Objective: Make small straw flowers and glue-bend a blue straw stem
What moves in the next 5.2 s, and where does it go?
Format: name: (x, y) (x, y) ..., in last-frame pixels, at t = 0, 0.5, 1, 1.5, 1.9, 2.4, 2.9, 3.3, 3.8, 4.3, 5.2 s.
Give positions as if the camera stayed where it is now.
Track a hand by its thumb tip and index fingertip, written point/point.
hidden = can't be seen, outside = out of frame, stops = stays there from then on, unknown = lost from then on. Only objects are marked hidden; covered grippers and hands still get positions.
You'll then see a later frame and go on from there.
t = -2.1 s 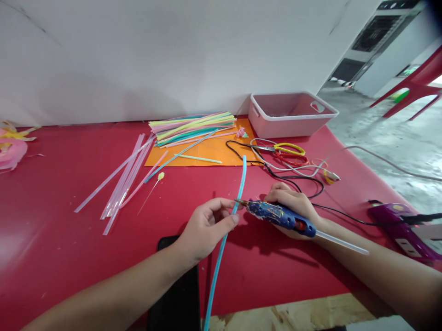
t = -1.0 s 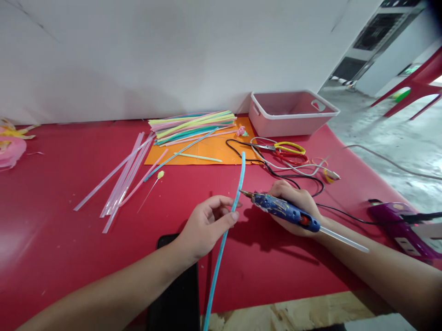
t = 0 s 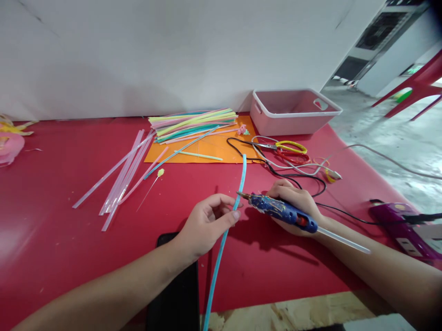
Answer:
light blue straw: (226, 233) (225, 234) (223, 226) (229, 233) (246, 232) (245, 231) (236, 229) (243, 246) (236, 234) (227, 228) (226, 227)
blue hot glue gun: (282, 211) (284, 206) (278, 184) (252, 199) (252, 199) (252, 199) (252, 199) (252, 199) (252, 201) (261, 188) (287, 221)
left hand: (245, 214)/(235, 209) (244, 215)/(237, 210) (235, 205)/(234, 199) (241, 221)/(244, 217) (249, 234)/(254, 234) (248, 233)/(253, 230) (246, 229)/(251, 217) (253, 234)/(255, 228) (245, 219)/(234, 212) (233, 205)/(212, 205) (235, 213)/(211, 216)
right hand: (269, 208)/(268, 206) (270, 204)/(272, 203) (273, 196)/(273, 182) (272, 206)/(260, 197) (258, 229)/(256, 226) (267, 212)/(267, 212) (276, 194)/(278, 199) (273, 199)/(275, 204) (274, 199)/(259, 187) (271, 199)/(264, 188) (272, 219)/(268, 214)

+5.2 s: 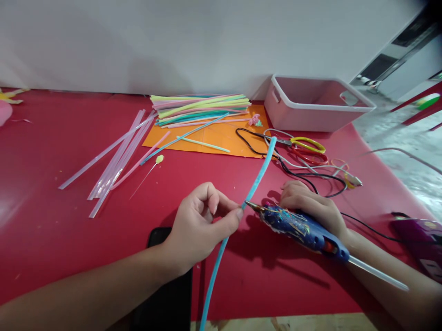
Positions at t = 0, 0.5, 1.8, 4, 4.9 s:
light blue straw: (230, 230) (230, 231) (230, 223) (236, 241) (241, 235)
blue hot glue gun: (301, 229) (304, 221) (304, 225) (329, 186) (344, 183)
left hand: (241, 214)/(213, 214) (242, 211)/(213, 209) (242, 208)/(213, 208) (261, 225)/(234, 223) (255, 226)/(256, 223)
right hand: (282, 223)/(278, 217) (281, 221)/(279, 211) (282, 219)/(282, 211) (274, 201)/(282, 197) (287, 191)/(298, 191)

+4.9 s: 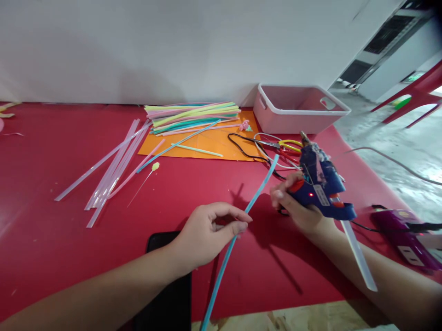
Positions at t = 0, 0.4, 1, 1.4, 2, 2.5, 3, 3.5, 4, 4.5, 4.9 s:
light blue straw: (235, 235) (227, 220) (231, 221) (234, 211) (232, 210) (232, 210) (232, 209) (231, 211) (231, 212) (229, 218) (228, 219)
blue hot glue gun: (322, 181) (301, 217) (291, 223) (291, 225) (290, 228) (291, 228) (290, 227) (291, 226) (291, 225) (293, 225) (294, 223)
left hand: (248, 226)/(249, 223) (236, 207)/(224, 199) (242, 212)/(236, 201) (241, 212)/(238, 205) (240, 211)/(236, 209) (241, 211)/(236, 208) (240, 213)/(238, 203) (240, 213)/(239, 203) (239, 212)/(239, 203) (239, 212)/(243, 202) (239, 214)/(242, 201)
right hand: (275, 191)/(286, 190) (276, 214)/(280, 215) (274, 224)/(275, 220) (274, 226)/(275, 221) (273, 226)/(272, 222) (273, 225)/(271, 221) (273, 226)/(273, 221) (273, 224)/(273, 220) (274, 224)/(274, 220) (273, 223)/(275, 219) (274, 222)/(275, 216)

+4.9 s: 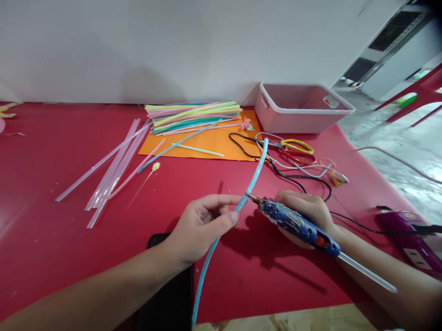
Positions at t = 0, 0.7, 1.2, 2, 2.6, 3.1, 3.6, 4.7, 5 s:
light blue straw: (229, 221) (230, 222) (228, 216) (229, 220) (228, 223) (230, 217) (229, 219) (219, 209) (245, 227)
blue hot glue gun: (296, 224) (301, 220) (289, 230) (292, 225) (297, 220) (292, 230) (290, 228) (273, 200) (254, 206)
left hand: (240, 215)/(243, 202) (242, 217)/(243, 204) (239, 212)/(235, 206) (241, 215)/(239, 206) (242, 217)/(238, 207) (240, 213)/(238, 205) (240, 212)/(239, 205) (226, 196)/(225, 193) (243, 228)/(250, 225)
right hand: (276, 224)/(277, 218) (277, 216)/(279, 214) (273, 228)/(271, 224) (275, 228)/(275, 220) (275, 218)/(276, 214) (277, 222)/(277, 222) (276, 221)/(274, 221) (273, 207)/(270, 196) (279, 208)/(260, 198)

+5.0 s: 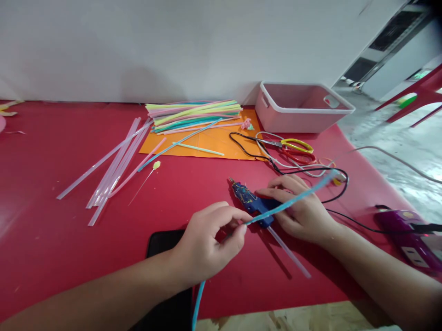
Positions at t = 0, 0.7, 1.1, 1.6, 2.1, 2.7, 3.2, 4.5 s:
light blue straw: (244, 225) (254, 231) (252, 231) (248, 230) (234, 236) (228, 225) (229, 226) (234, 221)
blue hot glue gun: (254, 204) (254, 203) (254, 203) (254, 203) (254, 203) (268, 181) (304, 214) (300, 223)
left hand: (243, 226)/(249, 223) (246, 235)/(255, 233) (247, 235)/(255, 232) (245, 235)/(253, 233) (246, 223)/(245, 221) (238, 207)/(234, 205) (239, 214)/(235, 206) (242, 221)/(247, 205)
right hand: (278, 207)/(260, 196) (264, 233)/(261, 229) (273, 221)/(269, 221) (277, 218)/(278, 219) (271, 206)/(267, 188) (281, 195)/(273, 179) (283, 215)/(288, 208) (283, 224)/(282, 214)

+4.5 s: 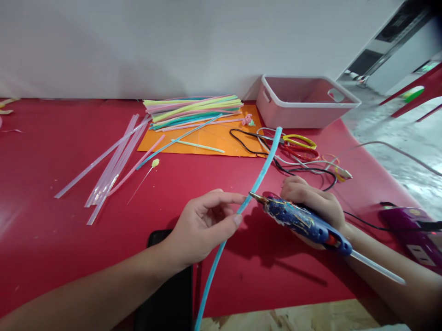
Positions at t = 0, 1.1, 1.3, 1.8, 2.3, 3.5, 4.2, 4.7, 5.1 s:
blue hot glue gun: (304, 222) (310, 217) (309, 217) (310, 215) (313, 213) (314, 206) stops
right hand: (286, 222)/(284, 212) (287, 221)/(287, 212) (287, 220)/(287, 213) (287, 216)/(288, 210) (287, 211)/(286, 208) (288, 207)/(289, 204) (290, 205)/(291, 205) (288, 208)/(289, 206) (288, 210)/(289, 207)

